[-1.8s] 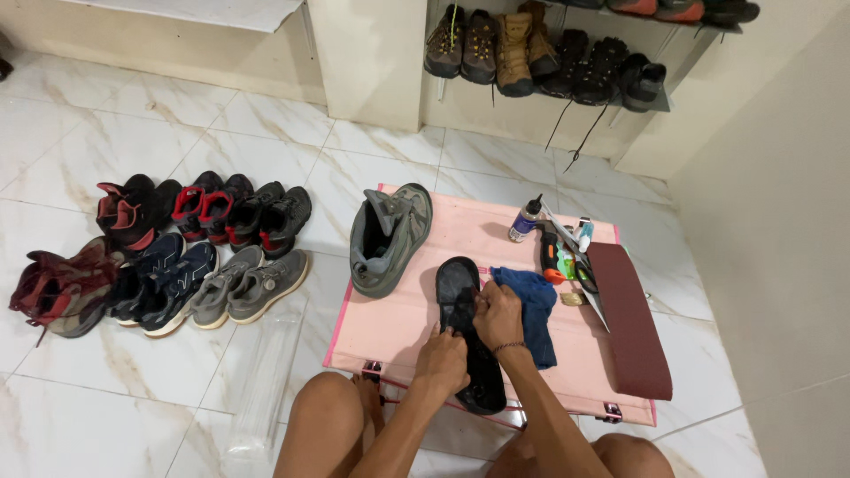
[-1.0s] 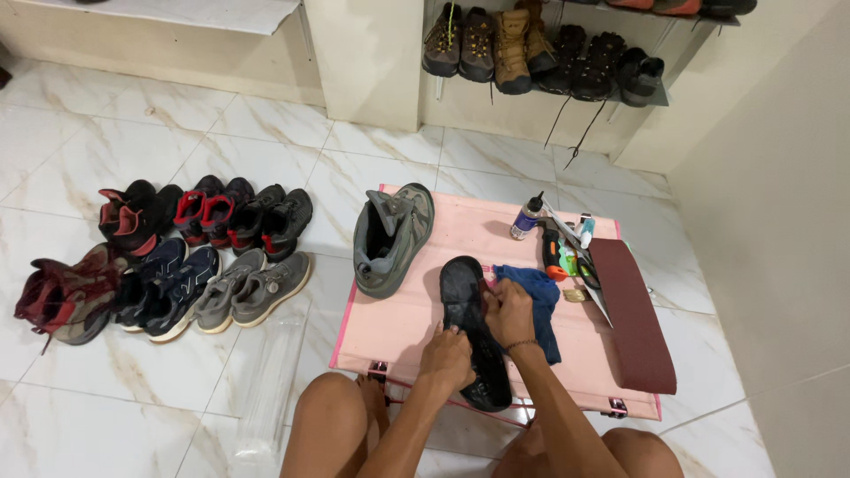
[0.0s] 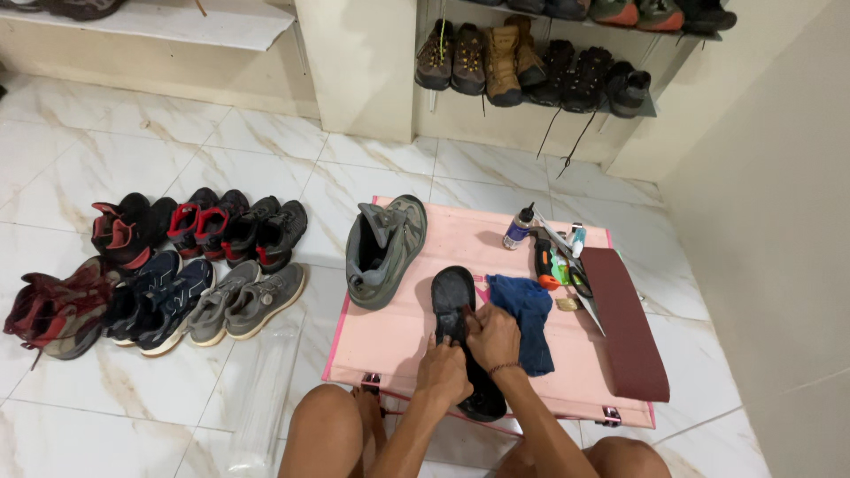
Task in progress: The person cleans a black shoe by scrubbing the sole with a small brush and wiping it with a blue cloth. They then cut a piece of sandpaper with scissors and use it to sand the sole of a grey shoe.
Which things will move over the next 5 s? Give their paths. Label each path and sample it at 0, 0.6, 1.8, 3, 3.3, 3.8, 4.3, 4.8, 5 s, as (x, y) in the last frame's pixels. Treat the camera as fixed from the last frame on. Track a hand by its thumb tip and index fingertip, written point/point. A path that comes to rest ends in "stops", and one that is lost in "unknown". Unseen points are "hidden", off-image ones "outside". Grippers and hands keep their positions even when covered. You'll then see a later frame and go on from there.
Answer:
small piece of reddish-brown sandpaper: (470, 317) (468, 302) (465, 309) (465, 312) (480, 316) (507, 310) (481, 312) (469, 305) (472, 313)
left hand: (458, 379)/(459, 361) (471, 384)/(469, 360) (465, 384)/(465, 364) (464, 386)/(464, 360) (465, 383)/(466, 364) (457, 327)/(467, 299) (464, 338)/(464, 325) (455, 353)/(463, 353) (457, 348)/(462, 356)
right hand: (468, 310)/(478, 329) (468, 300)/(476, 310) (470, 297)/(477, 314) (468, 306)/(472, 320) (481, 317)/(488, 322) (510, 305)/(516, 316) (480, 316)/(489, 314) (471, 303)/(482, 313) (473, 305)/(484, 320)

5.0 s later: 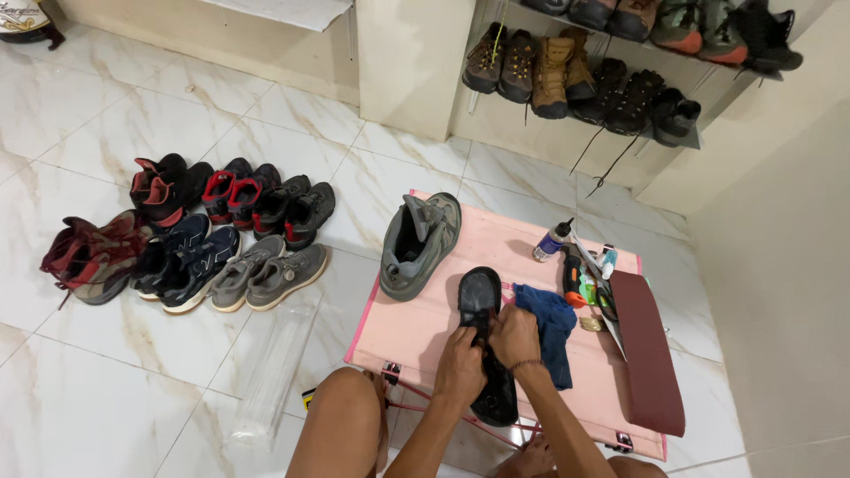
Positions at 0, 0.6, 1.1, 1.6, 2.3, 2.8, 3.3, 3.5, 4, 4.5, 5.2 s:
small piece of reddish-brown sandpaper: (493, 321) (492, 305) (491, 306) (488, 324) (489, 299) (534, 337) (541, 328) (545, 324) (548, 326) (522, 334) (489, 302)
left hand: (475, 353)/(479, 361) (478, 352)/(480, 356) (475, 359)/(477, 361) (473, 368)/(477, 361) (474, 358)/(478, 359) (474, 367)/(484, 351) (517, 385)/(499, 361) (516, 340)/(510, 307) (491, 363)/(496, 328) (487, 375)/(476, 330) (476, 388)/(475, 355)
right hand: (495, 314)/(504, 330) (496, 304)/(502, 316) (494, 306)/(498, 314) (494, 319)/(499, 334) (493, 301)/(496, 313) (536, 333)/(554, 344) (544, 323)/(553, 333) (547, 319)/(556, 329) (551, 321)/(558, 331) (521, 333)/(531, 335) (492, 302)/(497, 320)

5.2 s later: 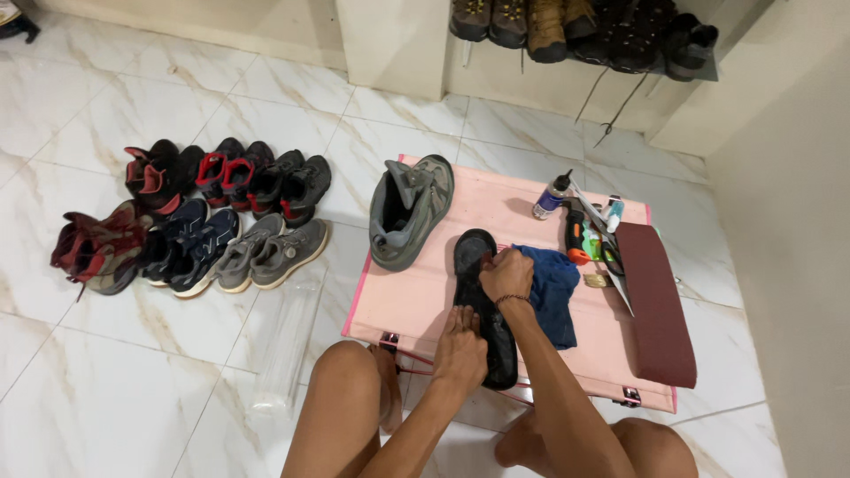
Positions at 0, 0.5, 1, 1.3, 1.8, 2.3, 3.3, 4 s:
small piece of reddish-brown sandpaper: (486, 262) (483, 269) (470, 285) (466, 289) (474, 276) (465, 298) (472, 271) (472, 290)
left hand: (478, 348)/(476, 316) (484, 350)/(480, 321) (480, 350)/(485, 358) (480, 359)/(481, 358) (490, 369)/(484, 345) (488, 368)/(487, 344) (493, 363)/(485, 342) (491, 361)/(485, 336)
right hand: (489, 262)/(495, 279) (486, 267)/(495, 286) (472, 287)/(481, 297) (468, 289)/(480, 301) (477, 274)/(488, 289) (468, 293)/(478, 304) (476, 273)/(483, 280) (470, 295)/(479, 281)

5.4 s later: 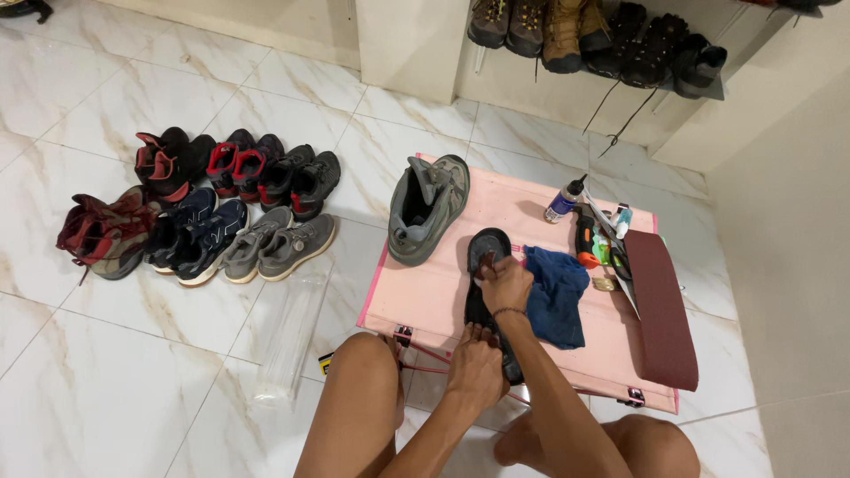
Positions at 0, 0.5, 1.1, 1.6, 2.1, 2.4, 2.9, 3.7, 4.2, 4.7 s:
small piece of reddish-brown sandpaper: (485, 264) (483, 269) (483, 262) (484, 257) (484, 266) (482, 300) (550, 290) (575, 284) stops
left hand: (497, 371)/(492, 341) (497, 374)/(491, 353) (497, 364)/(493, 355) (502, 375)/(493, 353) (501, 374)/(492, 353) (500, 365)/(492, 365) (501, 314)/(494, 318) (516, 366)/(511, 373) (502, 362)/(498, 354) (495, 320)/(498, 315)
right hand: (489, 269)/(495, 275) (488, 273)/(493, 283) (488, 267)/(493, 275) (488, 265)/(492, 271) (488, 270)/(494, 276) (482, 303)/(491, 311) (548, 292)/(552, 303) (575, 284)/(580, 298) (573, 284)/(590, 298) (575, 280)/(584, 293)

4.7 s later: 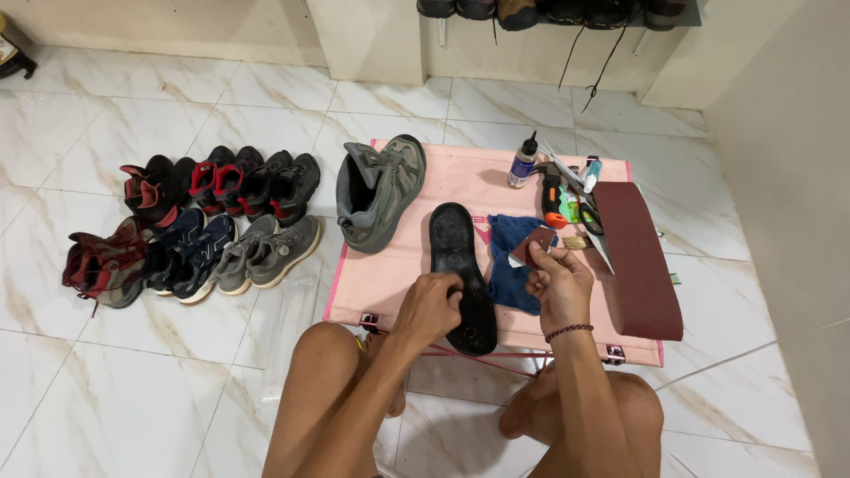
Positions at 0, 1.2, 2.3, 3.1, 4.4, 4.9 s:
small piece of reddish-brown sandpaper: (533, 246) (485, 307) (458, 234) (446, 223) (441, 232) (439, 236)
left hand: (460, 295)/(465, 290) (464, 322)/(462, 308) (466, 344)/(464, 336) (466, 342)/(465, 331) stops
right hand: (529, 244)/(541, 255) (486, 308)/(490, 306) (460, 237)/(464, 240) (447, 227)/(452, 233) (437, 243)/(443, 244) (437, 244)/(446, 246)

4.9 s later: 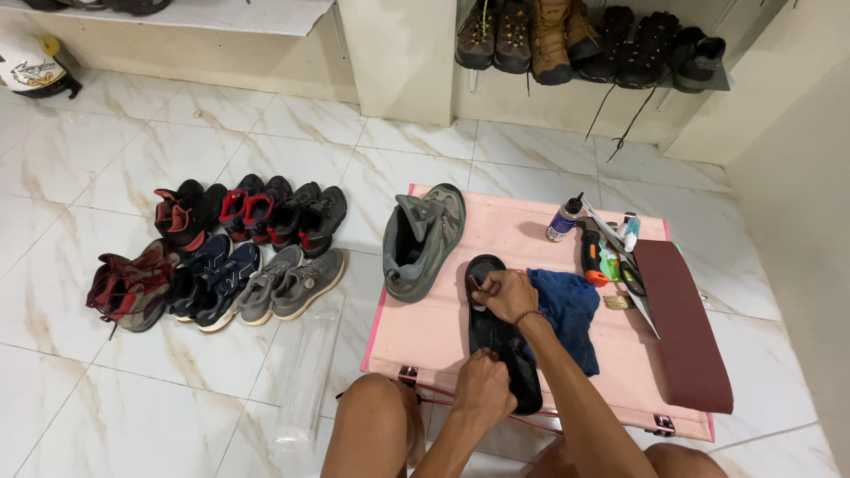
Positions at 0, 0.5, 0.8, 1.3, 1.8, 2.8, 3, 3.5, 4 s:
small piece of reddish-brown sandpaper: (478, 287) (477, 283) (482, 264) (478, 276) (482, 276) (479, 289) (489, 268) (491, 265) (542, 276)
left hand: (501, 395)/(499, 382) (500, 395)/(499, 380) (503, 392)/(504, 385) (503, 392)/(500, 385) (504, 401)/(499, 386) (504, 388)/(499, 380) (502, 391)/(501, 379) (501, 391)/(502, 387) (499, 366)/(500, 366)
right hand: (476, 295)/(485, 298) (473, 290)/(482, 292) (483, 268)/(490, 277) (477, 281)/(485, 286) (480, 281)/(488, 285) (477, 296)/(488, 300) (492, 276)/(498, 280) (491, 270)/(496, 278) (541, 276)/(565, 290)

